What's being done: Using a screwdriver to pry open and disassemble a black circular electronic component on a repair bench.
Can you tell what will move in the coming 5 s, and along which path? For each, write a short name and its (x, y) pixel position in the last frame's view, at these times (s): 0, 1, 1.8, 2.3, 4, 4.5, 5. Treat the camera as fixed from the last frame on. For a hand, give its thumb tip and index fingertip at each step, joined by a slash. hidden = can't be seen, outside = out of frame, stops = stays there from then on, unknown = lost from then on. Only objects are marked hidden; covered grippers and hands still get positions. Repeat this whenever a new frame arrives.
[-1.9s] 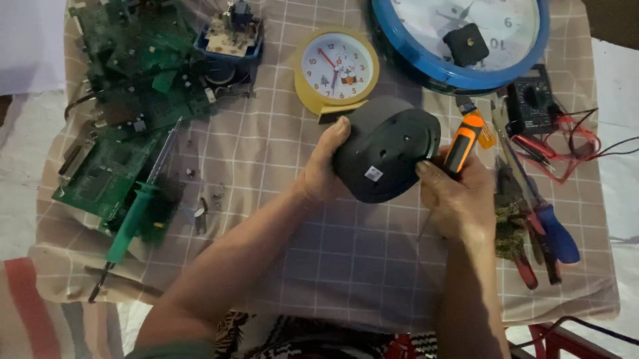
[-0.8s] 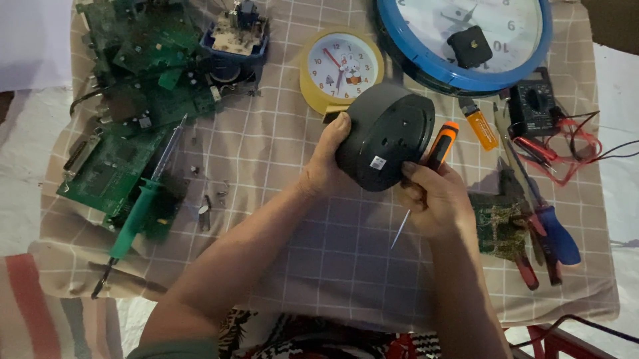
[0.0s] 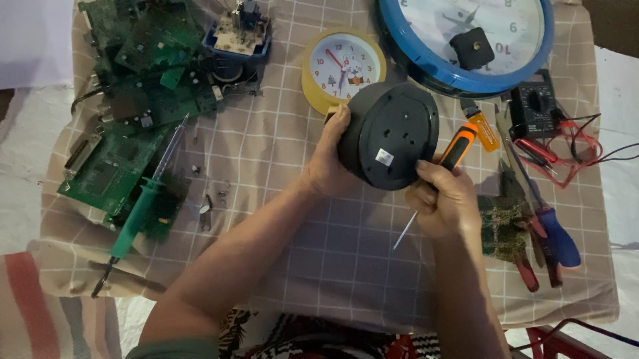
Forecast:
black round plastic casing: (388, 136) (416, 126) (421, 131) (392, 149) (380, 132) (384, 132) (381, 124)
orange and black screwdriver: (445, 168) (476, 158) (482, 159) (463, 162) (475, 106) (471, 122) (477, 111)
left hand: (347, 110)/(380, 100) (396, 158)/(394, 108) (384, 150)/(397, 111) (354, 103)/(396, 111) (342, 108)/(378, 100) (345, 101)/(388, 108) (322, 95)/(373, 85)
right hand: (418, 165)/(429, 167) (450, 155)/(456, 160) (456, 158)/(469, 159) (428, 162)/(443, 162) (492, 107)/(545, 72) (455, 122)/(520, 82) (467, 105)/(572, 54)

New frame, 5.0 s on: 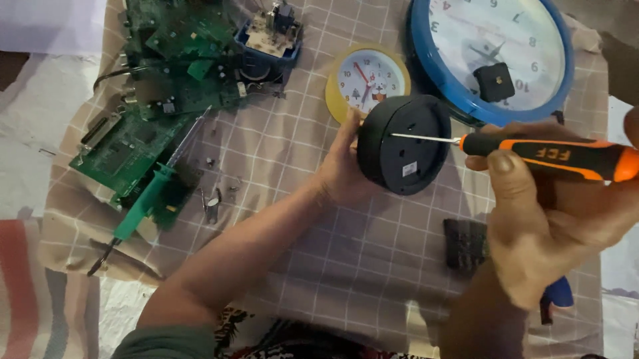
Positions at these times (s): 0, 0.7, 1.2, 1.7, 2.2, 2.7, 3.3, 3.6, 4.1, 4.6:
black round plastic casing: (404, 145) (395, 159) (398, 164) (396, 160) stops
orange and black screwdriver: (514, 151) (521, 166) (520, 169) (510, 173) (515, 172) (531, 172) (524, 164) (529, 162) (527, 163) (555, 163)
left hand: (351, 108)/(401, 106) (365, 123)/(397, 126) (370, 126)/(404, 121) (377, 150)/(387, 123) (369, 122)/(397, 125) (372, 124)/(398, 123) (369, 126)/(405, 121) (369, 125)/(397, 120) (390, 182)/(381, 123) (360, 123)/(391, 117)
right hand: (503, 142)/(621, 113) (544, 166)/(541, 167) (552, 171)/(541, 156) (553, 177)/(596, 142) (549, 175)/(582, 139) (581, 172)/(585, 149) (576, 164)/(594, 147) (588, 160)/(605, 150) (582, 159)/(601, 145) (600, 168)/(608, 154)

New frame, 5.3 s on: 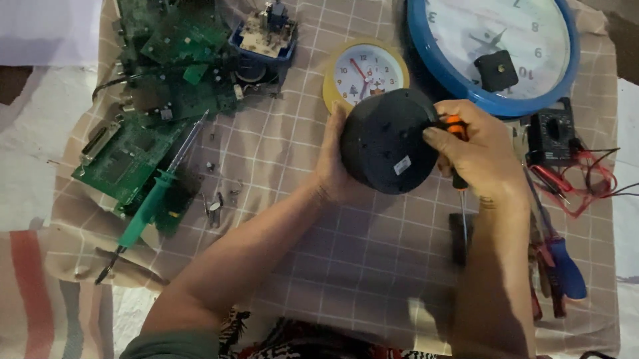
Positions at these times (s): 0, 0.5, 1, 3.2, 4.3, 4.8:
black round plastic casing: (390, 141) (404, 171) (404, 167) (396, 154) stops
orange and black screwdriver: (459, 179) (477, 139) (478, 144) (519, 147) (529, 151) (528, 137)
left hand: (339, 98)/(393, 103) (369, 121)/(406, 121) (354, 114)/(407, 134) (394, 188)/(365, 115) (375, 121)/(410, 117) (371, 120)/(405, 118)
right hand: (426, 133)/(433, 113) (444, 138)/(443, 116) (443, 148)/(446, 127) (631, 153)/(603, 113) (585, 179)/(571, 111) (580, 162)/(569, 104)

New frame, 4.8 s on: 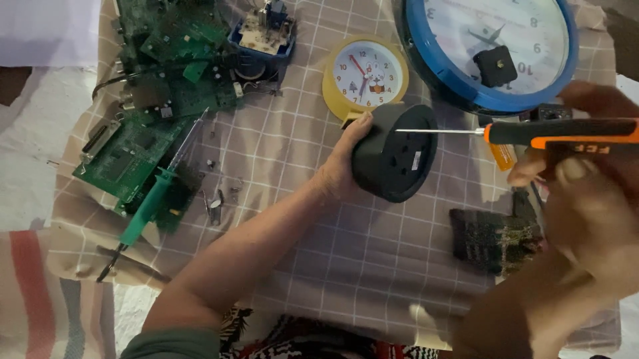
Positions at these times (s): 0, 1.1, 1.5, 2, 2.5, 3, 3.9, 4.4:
orange and black screwdriver: (524, 134) (540, 136) (523, 134) (569, 130) (574, 133) (554, 129) (532, 121) (535, 117)
left hand: (367, 117)/(402, 115) (366, 118)/(401, 115) (363, 115)/(403, 112) (386, 181)/(361, 116) (349, 108)/(398, 107) (352, 112)/(400, 111) (353, 109)/(395, 104) (352, 110)/(395, 108)
right hand: (576, 157)/(564, 99) (599, 132)/(599, 113) (575, 135)/(581, 110) outside/(604, 119) outside/(610, 129) (598, 123)/(591, 116) (568, 134)/(571, 102) (571, 118)/(572, 99)

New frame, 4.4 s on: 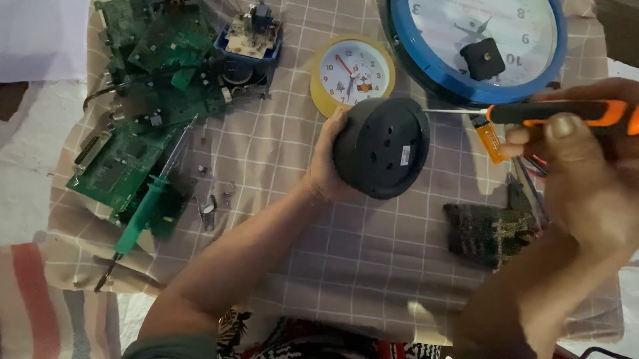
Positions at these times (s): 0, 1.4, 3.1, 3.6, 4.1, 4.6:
orange and black screwdriver: (524, 114) (550, 113) (530, 138) (504, 137) (509, 129) (512, 130)
left hand: (342, 113)/(385, 109) (344, 110)/(385, 104) (346, 110)/(385, 108) (353, 115)/(393, 119) (358, 114)/(393, 127) (359, 115)/(390, 125)
right hand: (559, 114)/(560, 94) (630, 106)/(598, 102) (599, 147)/(572, 116) (548, 143)/(559, 115) (551, 129)/(577, 85) (557, 123)/(549, 102)

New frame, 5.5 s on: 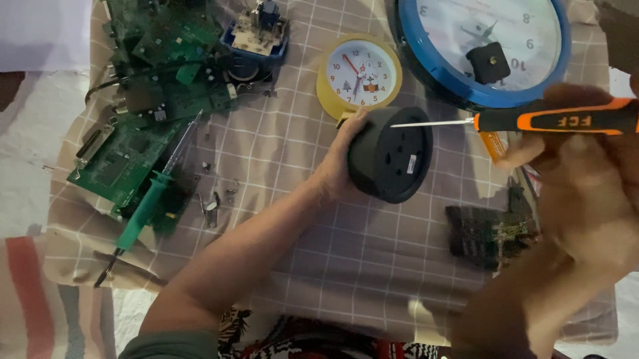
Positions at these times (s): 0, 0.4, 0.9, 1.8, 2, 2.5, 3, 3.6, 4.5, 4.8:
orange and black screwdriver: (514, 122) (513, 127) (514, 126) (510, 130) (506, 132) (509, 129) (510, 131) (512, 133) (506, 129) (514, 127)
left hand: (364, 115)/(395, 130) (363, 116)/(398, 127) (365, 114)/(391, 117) (368, 133)/(385, 116) (364, 115)/(392, 119) (366, 113)/(391, 120) (363, 114)/(394, 128) (367, 118)/(391, 121) (364, 115)/(387, 120) (363, 115)/(392, 124)
right hand: (581, 136)/(559, 91) (562, 134)/(556, 98) (559, 132)/(549, 99) (539, 138)/(578, 108) (534, 151)/(569, 101) (531, 142)/(558, 105) (527, 143)/(555, 104) (527, 145)/(554, 101) (519, 137)/(542, 106) (516, 134)/(534, 106)

